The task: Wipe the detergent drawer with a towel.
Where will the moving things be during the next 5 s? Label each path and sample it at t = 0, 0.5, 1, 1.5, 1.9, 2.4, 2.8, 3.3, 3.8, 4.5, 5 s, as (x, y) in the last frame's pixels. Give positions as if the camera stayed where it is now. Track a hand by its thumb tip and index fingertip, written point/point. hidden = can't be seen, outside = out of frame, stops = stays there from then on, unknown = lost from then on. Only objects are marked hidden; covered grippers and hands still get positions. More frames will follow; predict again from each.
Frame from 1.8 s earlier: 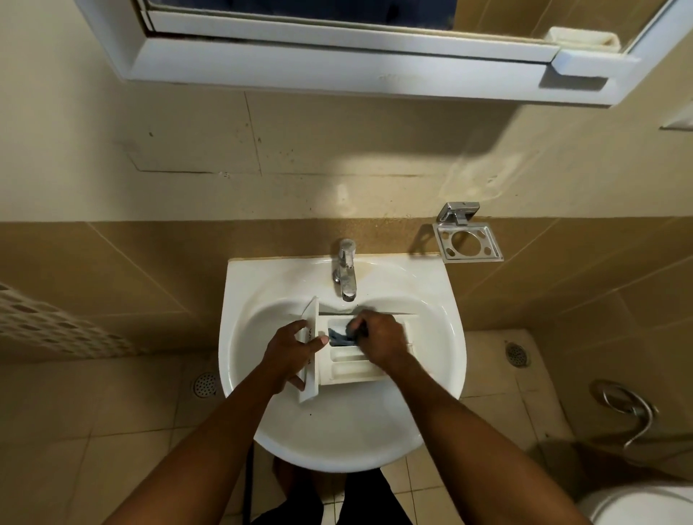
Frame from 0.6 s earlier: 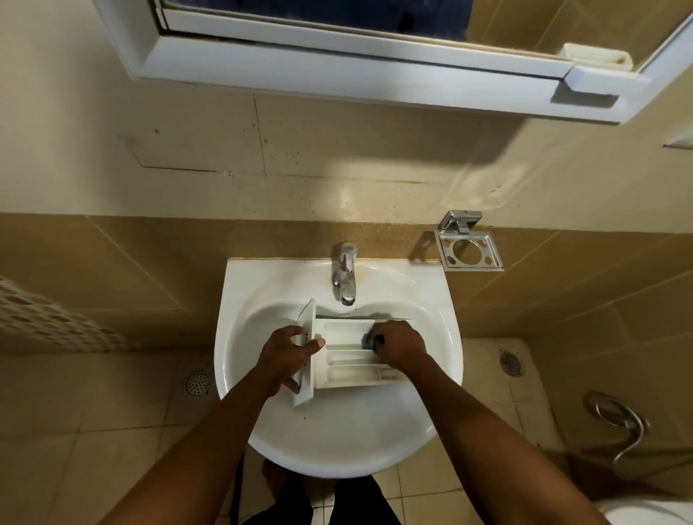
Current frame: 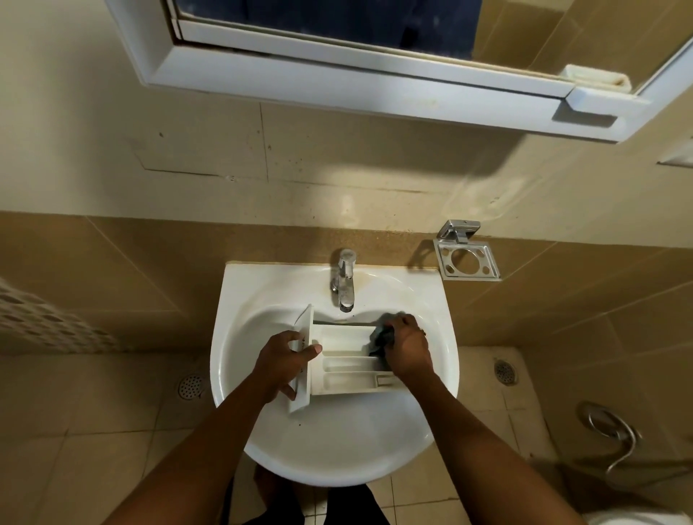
blue towel: (382, 340) (382, 351) (377, 361) (382, 378) (358, 388) (352, 375) (325, 387) (414, 400) (408, 394) (388, 406) (364, 370)
right hand: (387, 347)/(382, 331) (378, 348)/(392, 335) (383, 360)/(380, 354) (386, 380)/(386, 382) (355, 391)/(363, 377) (358, 363)/(362, 352) (322, 395)/(323, 378) (410, 386)/(412, 376) (405, 379)/(414, 367) (385, 390)/(371, 374) (374, 382)/(368, 376)

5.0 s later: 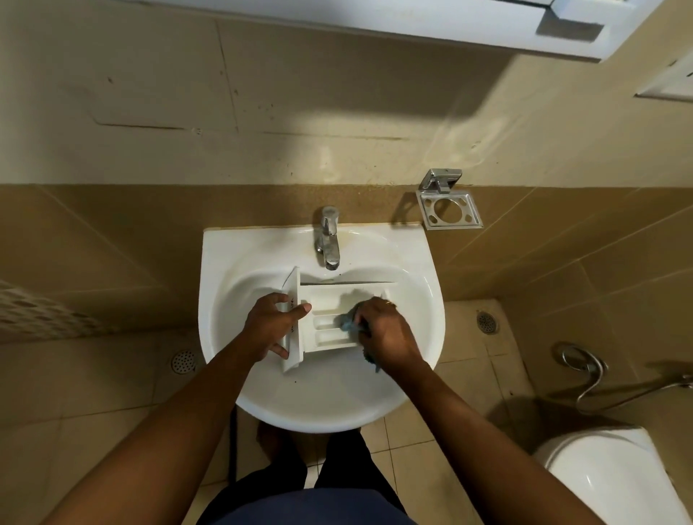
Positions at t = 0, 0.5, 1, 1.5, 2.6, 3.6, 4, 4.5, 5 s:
blue towel: (354, 324) (348, 328) (348, 335) (313, 370) (360, 295) (313, 296) (354, 304) (326, 304) (322, 330)
right hand: (365, 335)/(358, 329) (363, 352)/(353, 351) (367, 341)/(357, 333) (310, 366)/(310, 353) (359, 305)/(368, 292) (319, 297)/(308, 286) (360, 308)/(357, 306) (332, 310)/(323, 304) (325, 337)/(327, 322)

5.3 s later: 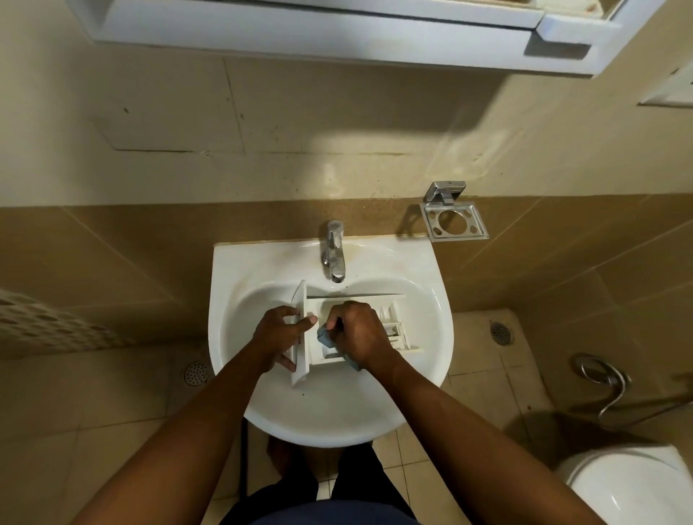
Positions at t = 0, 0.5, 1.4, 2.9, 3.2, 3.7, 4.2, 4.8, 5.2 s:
blue towel: (330, 339) (333, 335) (320, 351) (323, 312) (346, 317) (351, 318) (373, 314) (336, 334) (371, 335)
right hand: (335, 334)/(332, 333) (339, 339)/(332, 332) (320, 360)/(311, 337) (321, 312)/(318, 295) (357, 323)/(351, 311) (364, 327)/(359, 316) (377, 333)/(378, 310) (343, 343)/(340, 333) (378, 338)/(367, 332)

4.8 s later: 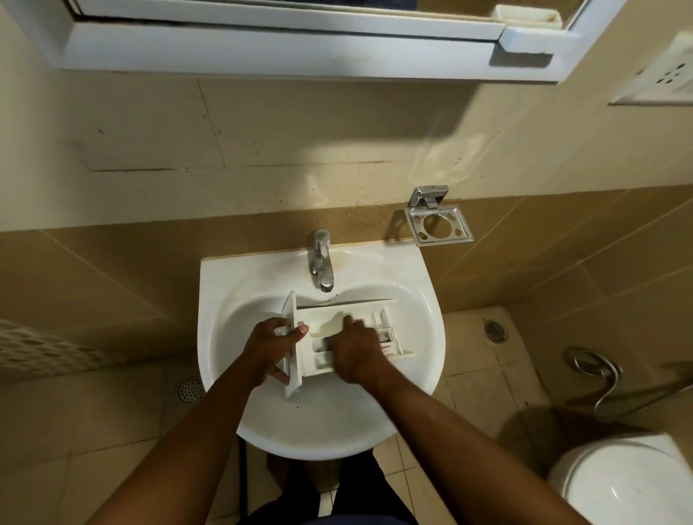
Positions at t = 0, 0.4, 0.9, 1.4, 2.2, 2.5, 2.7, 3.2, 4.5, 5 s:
white plastic detergent drawer: (339, 338) (339, 338) (339, 338) (340, 340) (338, 346) (341, 360) (340, 367) (338, 377) (328, 350) (319, 332)
blue towel: (327, 343) (362, 343) (361, 351) (330, 358) (413, 311) (392, 304) (368, 322) (339, 330) (341, 371) (304, 371)
left hand: (309, 327)/(289, 323) (308, 328)/(290, 323) (309, 327)/(291, 324) (309, 329)/(291, 324) (296, 353)/(297, 336) (290, 368)/(296, 335) (290, 374)/(300, 336) (288, 382)/(297, 339) (276, 340)/(292, 345) (270, 339)/(275, 320)
right hand: (335, 352)/(332, 342) (369, 345)/(359, 339) (371, 361)/(370, 357) (345, 363)/(336, 355) (419, 297)/(420, 301) (385, 318)/(392, 305) (377, 336)/(366, 326) (345, 352)/(339, 326) (349, 374)/(345, 369) (309, 388)/(299, 368)

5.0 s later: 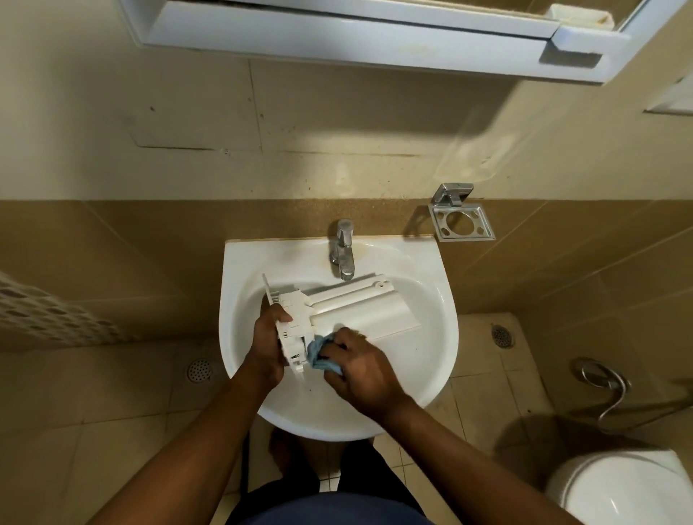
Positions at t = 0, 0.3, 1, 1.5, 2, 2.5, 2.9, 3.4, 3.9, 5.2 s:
white plastic detergent drawer: (338, 318) (324, 315) (329, 328) (333, 333) (342, 336) (341, 332) (329, 334) (331, 348) (328, 347) (343, 341)
blue towel: (323, 354) (395, 308) (364, 329) (347, 349) (323, 346) (354, 322) (369, 330) (338, 313) (387, 329) (336, 339)
left hand: (293, 320)/(296, 304) (279, 320)/(284, 298) (288, 327)/(295, 289) (287, 328)/(298, 307) (298, 334)/(302, 288) (302, 332)/(308, 279) (284, 337)/(293, 280) (286, 339)/(305, 282) (276, 341)/(297, 297) (299, 325)/(314, 307)
right hand: (326, 370)/(318, 350) (399, 320)/(400, 305) (373, 337)/(365, 322) (359, 373)/(347, 358) (321, 353)/(318, 341) (353, 329)/(352, 321) (374, 337)/(366, 325) (340, 315)/(330, 303) (399, 332)/(386, 326) (327, 345)/(326, 329)

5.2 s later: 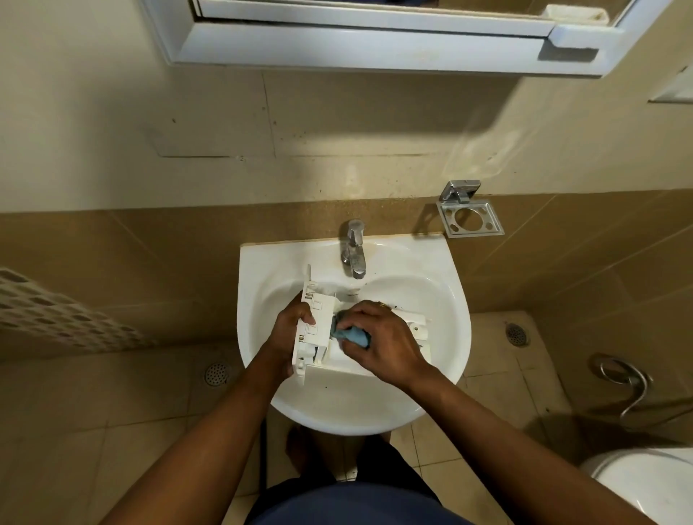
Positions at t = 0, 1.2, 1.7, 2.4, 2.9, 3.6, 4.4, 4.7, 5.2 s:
white plastic detergent drawer: (357, 337) (348, 319) (336, 321) (352, 343) (352, 356) (339, 354) (353, 341) (361, 332) (365, 331)
blue towel: (351, 334) (407, 316) (401, 330) (402, 337) (379, 325) (418, 328) (448, 350) (434, 358) (429, 366)
left hand: (315, 322)/(329, 305) (299, 310)/(314, 315) (287, 320)/(304, 306) (308, 339)/(324, 295) (307, 341)/(335, 301) (286, 327)/(302, 323) (278, 285)/(327, 324) (293, 293)/(321, 307) (327, 305)/(311, 304)
right hand: (342, 341)/(341, 325) (414, 327)/(412, 317) (401, 311)/(403, 305) (397, 314)/(394, 309) (373, 312)/(367, 310) (414, 317)/(403, 303) (428, 324)/(417, 319) (425, 343)/(418, 331) (420, 342)/(410, 343)

